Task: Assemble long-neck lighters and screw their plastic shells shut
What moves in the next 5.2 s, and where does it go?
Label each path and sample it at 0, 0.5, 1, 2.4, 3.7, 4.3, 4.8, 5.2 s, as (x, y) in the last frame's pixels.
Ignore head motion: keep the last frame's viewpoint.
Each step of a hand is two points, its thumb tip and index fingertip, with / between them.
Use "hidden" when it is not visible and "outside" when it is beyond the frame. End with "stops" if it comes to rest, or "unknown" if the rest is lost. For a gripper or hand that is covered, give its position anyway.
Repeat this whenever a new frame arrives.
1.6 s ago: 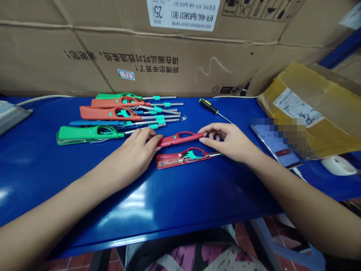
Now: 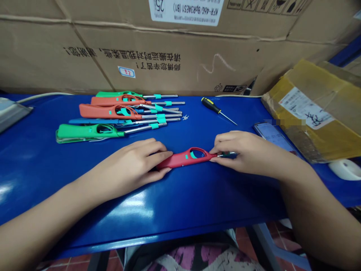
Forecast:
red long-neck lighter body: (185, 160) (183, 160) (182, 156) (184, 162) (176, 152) (178, 153) (176, 154) (174, 153)
red plastic shell half: (184, 157) (183, 158) (181, 153) (182, 158) (176, 149) (177, 152) (175, 152) (174, 151)
left hand: (169, 169)/(174, 158) (170, 170)/(172, 160) (167, 165)/(171, 154) (174, 170)/(183, 158) (171, 150)/(162, 167) (173, 156)/(162, 172) (170, 157)/(158, 171) (172, 155)/(157, 169)
right hand: (214, 159)/(211, 160) (210, 160)/(214, 161) (205, 154)/(205, 147) (193, 166)/(186, 157) (211, 145)/(209, 135) (209, 154)/(205, 147) (205, 160)/(201, 152) (207, 155)/(202, 151)

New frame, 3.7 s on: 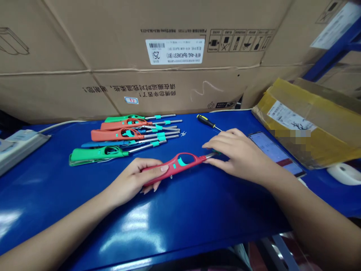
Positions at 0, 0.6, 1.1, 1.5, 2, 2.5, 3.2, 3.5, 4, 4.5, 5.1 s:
red long-neck lighter body: (176, 167) (177, 169) (175, 169) (174, 169) (175, 172) (173, 168) (174, 168) (171, 188) (175, 195) (177, 195) (174, 200)
red plastic shell half: (175, 165) (176, 167) (174, 168) (173, 166) (174, 169) (172, 166) (173, 166) (171, 190) (175, 196) (177, 196) (174, 202)
left hand: (170, 166)/(164, 183) (172, 171)/(163, 187) (170, 172)/(159, 186) (171, 171)/(159, 185) (173, 176)/(161, 188) (168, 172)/(162, 181) (172, 168)/(160, 185) (179, 198)/(177, 198) (185, 198)/(188, 207) (187, 197)/(185, 214) (187, 202)/(179, 212)
right hand: (206, 159)/(204, 150) (205, 168)/(201, 161) (201, 174)/(198, 166) (203, 169)/(199, 165) (202, 170)/(200, 167) (206, 165)/(201, 161) (206, 164)/(202, 162) (200, 176)/(197, 173) (194, 189)/(191, 190) (199, 187)/(195, 185) (192, 192)/(187, 192)

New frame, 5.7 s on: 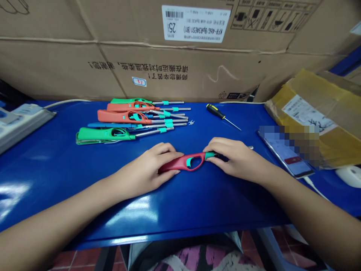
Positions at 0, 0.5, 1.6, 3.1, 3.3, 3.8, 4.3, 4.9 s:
red long-neck lighter body: (183, 163) (183, 163) (191, 156) (201, 154) (201, 154) (201, 154) (202, 169) (207, 171)
red plastic shell half: (183, 167) (184, 167) (191, 161) hidden hidden hidden hidden hidden
black and yellow screwdriver: (215, 111) (215, 111) (215, 111) (233, 113) (241, 110) (230, 121) (222, 136) (223, 139)
left hand: (178, 170)/(188, 159) (183, 171)/(192, 159) (178, 166)/(180, 153) unknown
right hand: (206, 158)/(204, 157) (212, 157)/(204, 154) (219, 152)/(216, 149) (225, 114)/(232, 109) (233, 109)/(241, 106) (225, 118)/(230, 116) (216, 131)/(217, 127) (213, 125)/(216, 136)

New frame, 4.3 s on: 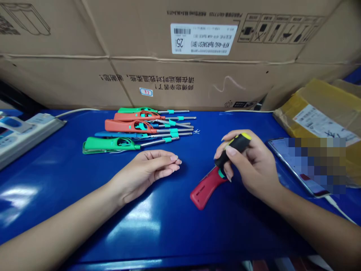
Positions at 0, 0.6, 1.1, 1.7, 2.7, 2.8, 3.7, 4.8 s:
red long-neck lighter body: (210, 184) (215, 186) (216, 191) (210, 185) stops
black and yellow screwdriver: (232, 151) (233, 153) (227, 162) (216, 165) (241, 147) (242, 149) (249, 160) (258, 177)
small silver screw: (179, 161) hidden hidden hidden (190, 180) (189, 181) (187, 178) (190, 211)
left hand: (177, 158)/(177, 158) (184, 161)/(181, 157) (191, 171)/(183, 166) (192, 176)/(187, 167) (191, 184)/(188, 174) (190, 184)/(188, 174) (184, 182)/(186, 177) (196, 216)/(199, 182)
right hand: (227, 146)/(227, 141) (222, 138)/(225, 149) (215, 143)/(218, 156) (219, 142)/(212, 156) (254, 135)/(242, 138) (251, 139)/(243, 139) (239, 159)/(245, 150) (266, 179)/(250, 162)

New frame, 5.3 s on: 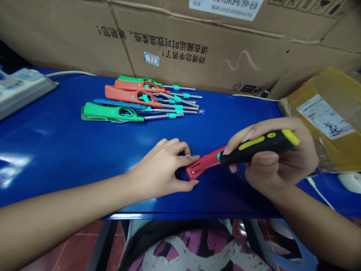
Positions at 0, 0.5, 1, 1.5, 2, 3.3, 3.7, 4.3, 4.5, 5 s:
red long-neck lighter body: (209, 160) (208, 161) (202, 165) (203, 165) (205, 162) (205, 162) (206, 163) (205, 164) (206, 163) (201, 167)
black and yellow screwdriver: (257, 147) (249, 152) (233, 147) (235, 148) (241, 157) (242, 150) (242, 145) (239, 142) (246, 154) (238, 150)
left hand: (197, 181)/(200, 162) (197, 180)/(199, 163) (197, 180)/(199, 164) (197, 181)/(198, 168) (197, 179)/(198, 166) (197, 180)/(198, 166) (198, 180)/(200, 166) (198, 180)/(197, 168) (198, 180)/(196, 169) (198, 179)/(201, 165)
right hand: (254, 155)/(255, 136) (234, 168)/(235, 147) (207, 156)/(215, 143) (227, 161)/(229, 114) (219, 183)/(220, 135) (237, 174)/(220, 118) (246, 152)/(231, 99) (241, 157)/(239, 97) (230, 172)/(220, 123) (234, 164)/(229, 111)

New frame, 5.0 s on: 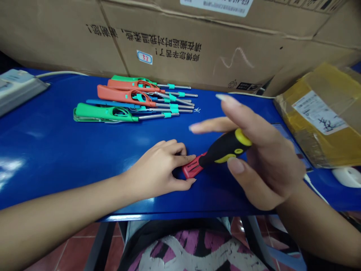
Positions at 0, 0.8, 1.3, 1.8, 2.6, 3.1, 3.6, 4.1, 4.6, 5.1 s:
black and yellow screwdriver: (225, 148) (227, 155) (227, 145) (227, 160) (220, 154) (217, 163) (216, 160) (222, 150) (222, 158) (217, 158)
right hand: (223, 163)/(211, 107) (203, 168)/(197, 138) (224, 158)/(203, 119) (209, 188)/(200, 139) (228, 167)/(195, 142) (208, 172)/(203, 155) (219, 165)/(203, 151) (214, 171)/(199, 134) (210, 173)/(199, 145) (207, 168)/(201, 146)

